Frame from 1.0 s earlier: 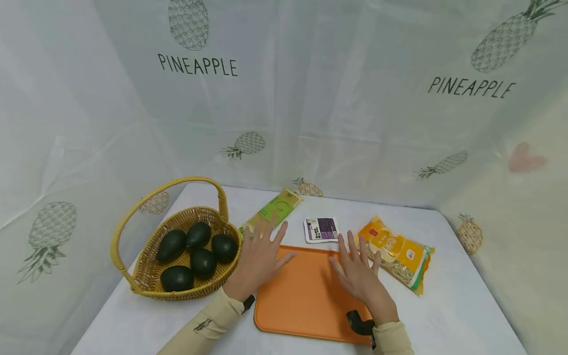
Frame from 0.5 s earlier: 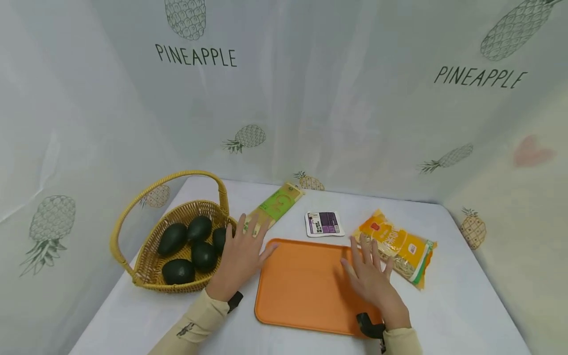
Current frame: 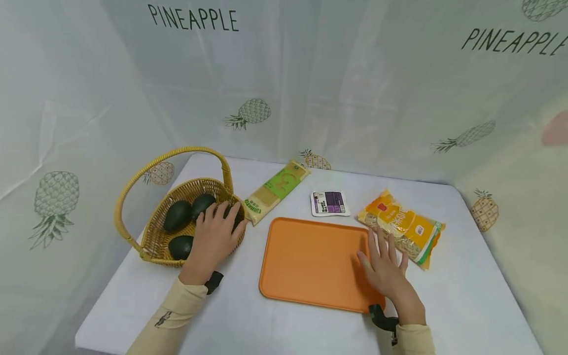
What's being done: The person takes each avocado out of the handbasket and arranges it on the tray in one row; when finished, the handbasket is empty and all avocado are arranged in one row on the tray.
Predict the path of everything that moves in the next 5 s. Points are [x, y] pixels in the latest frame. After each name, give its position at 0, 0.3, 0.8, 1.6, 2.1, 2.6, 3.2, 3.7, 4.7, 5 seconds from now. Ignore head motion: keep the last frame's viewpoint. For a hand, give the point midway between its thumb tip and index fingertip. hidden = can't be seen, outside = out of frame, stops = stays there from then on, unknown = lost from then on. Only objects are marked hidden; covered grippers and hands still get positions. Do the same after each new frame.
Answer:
dark green avocado: [233, 214] [233, 214] [233, 214] [233, 214] [231, 221] [230, 223] [229, 225] [227, 225] [239, 219] [248, 220]
left hand: [241, 215] [231, 227] [227, 228] [235, 224] [237, 224] [233, 229] [233, 233] [229, 227] [242, 220] [250, 223]
right hand: [367, 246] [369, 248] [373, 255] [379, 262] stops

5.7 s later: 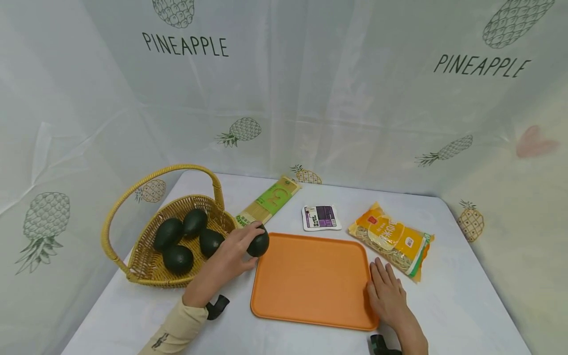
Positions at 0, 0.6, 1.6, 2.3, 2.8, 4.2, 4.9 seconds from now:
dark green avocado: [257, 243] [263, 251] [269, 259] [275, 256] stops
left hand: [259, 248] [266, 257] [274, 266] [276, 264] [274, 258] [221, 241] [214, 245]

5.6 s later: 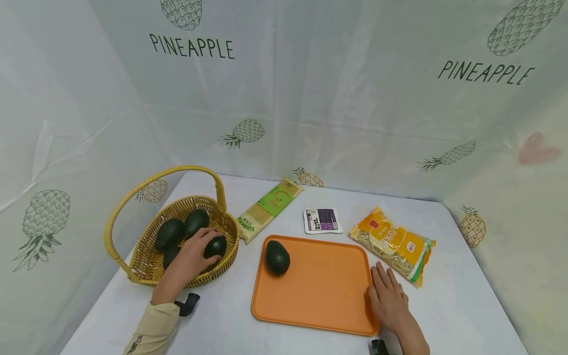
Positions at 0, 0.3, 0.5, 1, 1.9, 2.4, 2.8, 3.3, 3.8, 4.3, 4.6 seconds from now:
dark green avocado: [214, 247] [213, 246] [213, 244] [216, 238] [234, 233] [246, 231] [259, 229] [278, 235] [291, 242] [299, 248] [301, 253]
left hand: [220, 250] [219, 248] [217, 246] [220, 241] [238, 238] [251, 239] [266, 238] [286, 244] [300, 251] [308, 260] [309, 266]

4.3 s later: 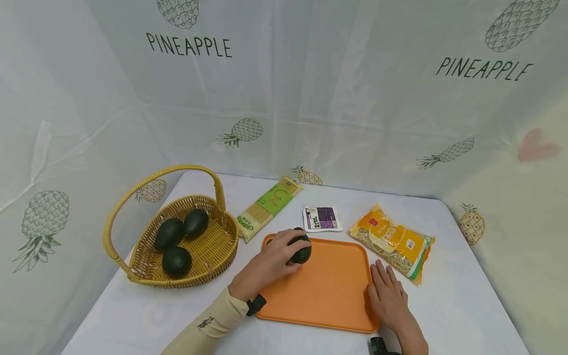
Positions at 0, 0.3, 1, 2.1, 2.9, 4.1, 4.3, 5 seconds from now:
dark green avocado: [298, 247] [300, 252] [295, 263] stops
left hand: [307, 258] [308, 265] [305, 273] [301, 265] [247, 253] [193, 256] [190, 257] [183, 263]

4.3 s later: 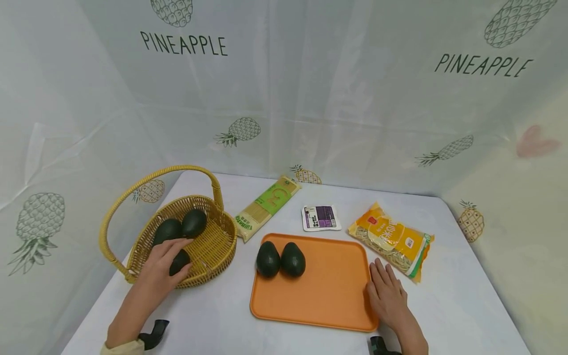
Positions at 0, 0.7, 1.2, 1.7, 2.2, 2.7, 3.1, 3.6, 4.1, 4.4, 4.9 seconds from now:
dark green avocado: [178, 262] [178, 263] [181, 259] [184, 256] [185, 255] [184, 246] [188, 239] [194, 237] [210, 234] [224, 235] [250, 233]
left hand: [188, 258] [181, 264] [184, 263] [187, 260] [189, 259] [187, 250] [189, 243] [197, 243] [211, 241] [227, 243] [254, 241]

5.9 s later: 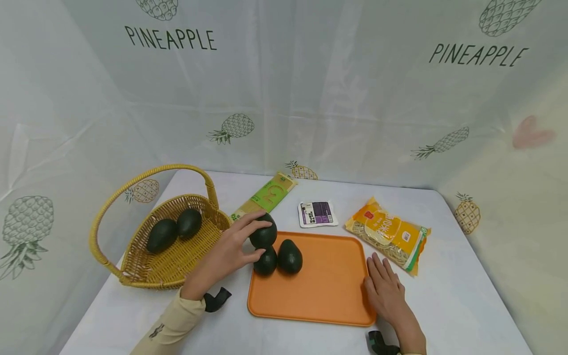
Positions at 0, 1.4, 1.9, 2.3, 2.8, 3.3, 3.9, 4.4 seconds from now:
dark green avocado: [263, 232] [287, 235] [296, 238] [304, 239] [310, 243] [314, 246] [315, 252] [315, 257]
left hand: [268, 241] [295, 248] [304, 252] [313, 250] [320, 255] [323, 258] [324, 266] [324, 272]

